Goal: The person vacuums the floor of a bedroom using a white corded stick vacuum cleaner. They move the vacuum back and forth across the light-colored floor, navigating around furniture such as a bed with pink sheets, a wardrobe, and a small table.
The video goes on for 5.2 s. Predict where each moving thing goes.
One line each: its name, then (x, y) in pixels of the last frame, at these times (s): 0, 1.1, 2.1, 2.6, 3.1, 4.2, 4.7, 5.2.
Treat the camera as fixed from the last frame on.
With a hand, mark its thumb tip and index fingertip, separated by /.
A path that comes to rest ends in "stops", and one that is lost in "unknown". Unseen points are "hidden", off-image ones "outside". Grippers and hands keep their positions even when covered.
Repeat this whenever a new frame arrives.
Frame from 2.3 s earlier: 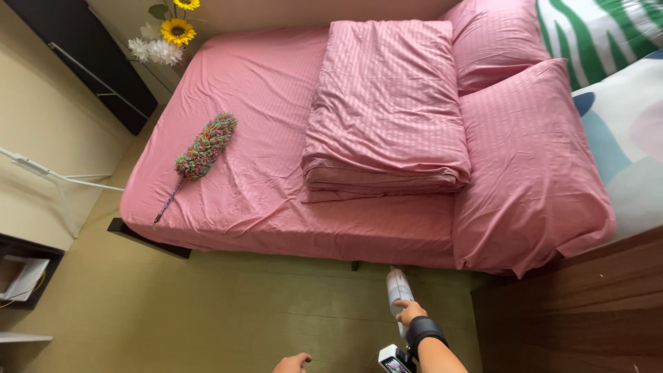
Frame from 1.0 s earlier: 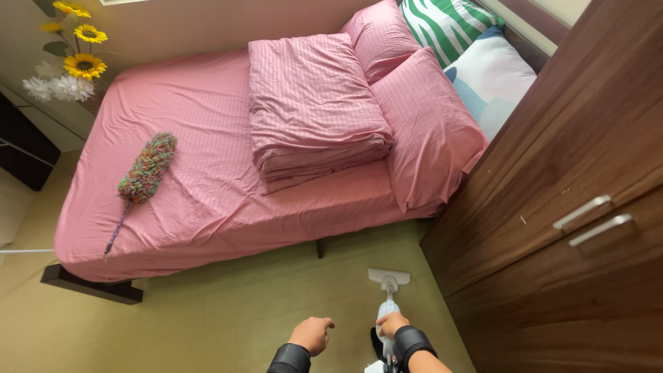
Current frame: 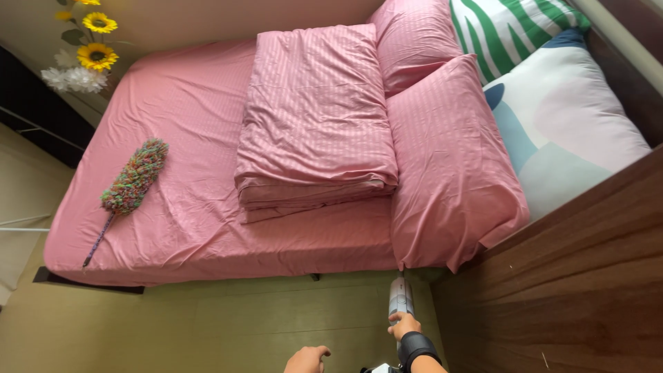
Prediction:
white corded stick vacuum cleaner: (400, 295) outside outside outside (263, 309) (256, 287) (235, 340) outside
left hand: (314, 364)/(326, 353) outside outside outside (259, 325)/(249, 321) (253, 311)/(246, 304) (224, 365)/(217, 354) outside
right hand: (389, 330)/(390, 318) outside outside outside (320, 364)/(322, 350) (293, 354)/(296, 343) outside outside

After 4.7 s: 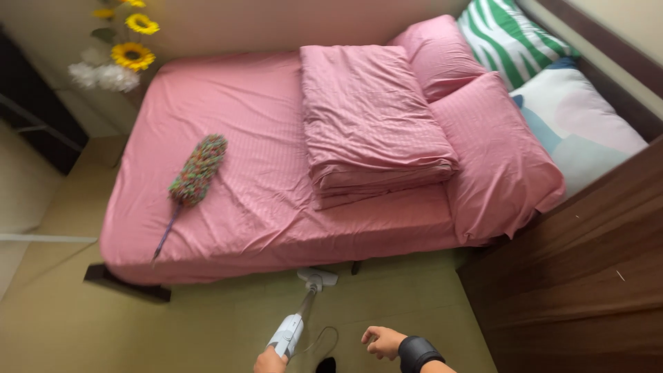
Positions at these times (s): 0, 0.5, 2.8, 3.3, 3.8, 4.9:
white corded stick vacuum cleaner: (290, 331) outside hidden hidden (228, 358) (230, 285)
left hand: (286, 355)/(274, 349) outside unknown
right hand: (371, 350)/(366, 341) (347, 369)/(345, 358) (347, 316)/(348, 315) (291, 362)/(295, 359) (284, 354)/(288, 351) (292, 280)/(293, 280)

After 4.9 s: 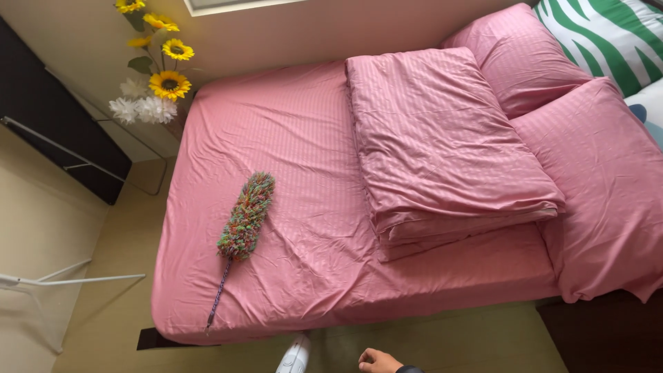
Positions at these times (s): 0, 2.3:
white corded stick vacuum cleaner: (295, 356) outside
left hand: (295, 357)/(276, 361) outside
right hand: (360, 366)/(361, 362) outside

